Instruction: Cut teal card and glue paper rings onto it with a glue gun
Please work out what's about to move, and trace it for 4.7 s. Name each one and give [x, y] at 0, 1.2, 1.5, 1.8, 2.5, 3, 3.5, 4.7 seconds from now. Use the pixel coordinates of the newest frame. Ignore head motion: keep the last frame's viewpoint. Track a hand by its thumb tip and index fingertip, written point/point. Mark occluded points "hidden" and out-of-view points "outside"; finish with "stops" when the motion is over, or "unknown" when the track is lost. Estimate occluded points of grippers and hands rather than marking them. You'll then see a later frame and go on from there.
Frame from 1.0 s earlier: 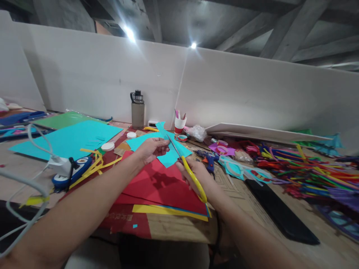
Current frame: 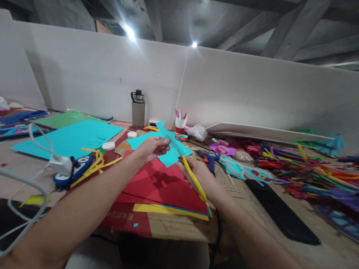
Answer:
yellow-handled scissors: [184, 159] [195, 152] [193, 152] stops
teal card strip: [167, 137] [180, 148] [180, 148] [179, 150] stops
left hand: [170, 140]/[166, 142] [182, 151]/[176, 155] [181, 150]/[176, 155] [177, 144]/[171, 147] [175, 142]/[167, 145] [176, 143]/[168, 146] stops
right hand: [177, 164]/[182, 171] [184, 158]/[187, 148] [184, 159]/[187, 148] [184, 162]/[186, 150] [183, 165]/[184, 152] [184, 164]/[184, 151] stops

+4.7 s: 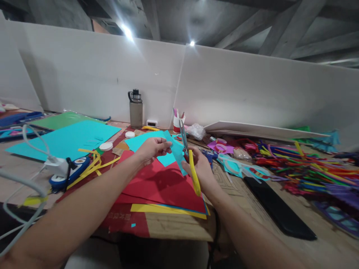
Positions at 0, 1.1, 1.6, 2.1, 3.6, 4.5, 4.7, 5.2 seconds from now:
yellow-handled scissors: [189, 153] [182, 160] stops
teal card strip: [177, 151] [160, 137] [163, 139] [167, 143] stops
left hand: [174, 142]/[167, 147] [156, 131]/[154, 134] [160, 134]/[157, 138] [166, 138]/[162, 141] [164, 137]/[160, 140] [162, 136]/[157, 139] [163, 136]/[157, 139] [165, 138]/[160, 141]
right hand: [182, 162]/[184, 150] [177, 167]/[181, 171] [178, 165]/[182, 172] [178, 164]/[183, 171] [184, 171]/[180, 169] [184, 172]/[182, 174] stops

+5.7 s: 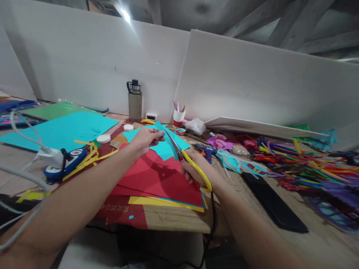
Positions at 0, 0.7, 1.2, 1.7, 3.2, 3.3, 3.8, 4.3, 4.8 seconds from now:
right hand: [183, 166]/[182, 168] [181, 166]/[180, 167] [180, 162]/[181, 166] stops

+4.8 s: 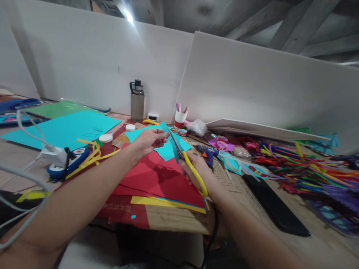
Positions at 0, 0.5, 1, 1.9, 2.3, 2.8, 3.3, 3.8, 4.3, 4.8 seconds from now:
yellow-handled scissors: [184, 155] [184, 155] [184, 155] [184, 154] [188, 154] [210, 143] [191, 149] stops
teal card strip: [172, 140] [172, 141] [173, 142] [172, 141] [166, 135] [180, 148] [181, 151] [180, 149] stops
left hand: [169, 134]/[165, 134] [169, 134]/[165, 134] [169, 136]/[166, 135] [169, 136]/[165, 134] [158, 125]/[152, 125] [178, 140]/[170, 141] [181, 141]/[173, 143] [176, 137]/[169, 137] stops

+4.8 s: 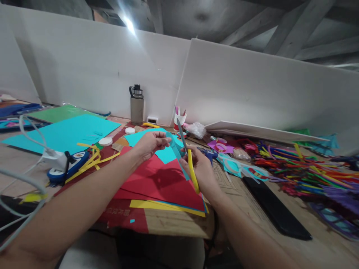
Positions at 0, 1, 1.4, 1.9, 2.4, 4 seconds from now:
yellow-handled scissors: [188, 152] [187, 153] [186, 157] stops
teal card strip: [177, 152] [176, 152] [167, 140] [166, 142] [169, 144] [178, 155]
left hand: [173, 140]/[166, 139] [172, 139]/[166, 140] [159, 128]/[154, 129] [161, 130]/[156, 131] [163, 131]/[158, 133] [170, 138]/[166, 138]
right hand: [181, 160]/[181, 150] [180, 160]/[180, 152] [178, 161]/[180, 164] [180, 167]/[180, 170] [182, 168]/[181, 170] [186, 172]/[177, 164]

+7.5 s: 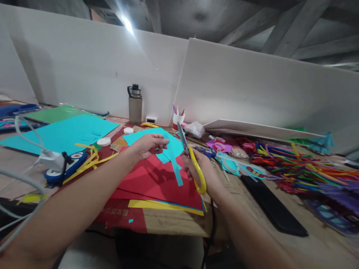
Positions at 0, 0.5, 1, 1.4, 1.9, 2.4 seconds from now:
yellow-handled scissors: [190, 152] [195, 148] [209, 144] [211, 143] [224, 145] [201, 145]
teal card strip: [174, 164] [179, 169] [182, 156] [174, 159] [186, 147] [174, 132]
left hand: [170, 141]/[165, 140] [176, 148]/[175, 147] [180, 147]/[179, 157] [178, 157]/[175, 159] [184, 151]/[185, 147] [180, 144]/[176, 147]
right hand: [182, 156]/[181, 156] [183, 156]/[187, 145] [193, 148]/[198, 141] [196, 146]/[201, 139] [204, 144]/[213, 139] [187, 150]/[192, 143]

